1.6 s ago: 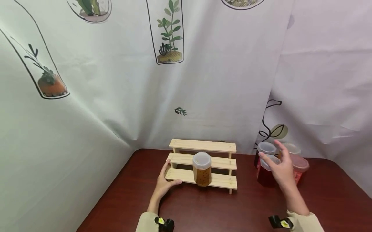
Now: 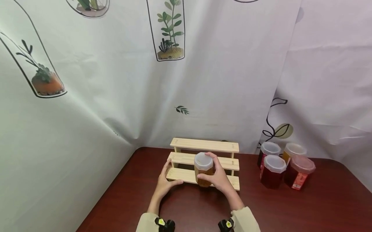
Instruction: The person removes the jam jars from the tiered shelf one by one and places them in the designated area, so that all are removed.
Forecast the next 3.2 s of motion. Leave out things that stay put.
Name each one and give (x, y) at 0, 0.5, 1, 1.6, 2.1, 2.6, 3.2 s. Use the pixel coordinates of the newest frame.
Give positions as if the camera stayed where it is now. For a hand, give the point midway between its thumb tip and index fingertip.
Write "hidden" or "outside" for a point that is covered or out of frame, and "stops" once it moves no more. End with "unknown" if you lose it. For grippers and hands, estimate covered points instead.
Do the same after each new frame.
amber jam jar with white lid: (204, 169) (204, 170) (204, 170) (206, 169) (250, 159) (297, 172) hidden
right hand: (199, 166) (199, 167) (199, 167) (202, 164) (249, 156) (298, 165) unknown

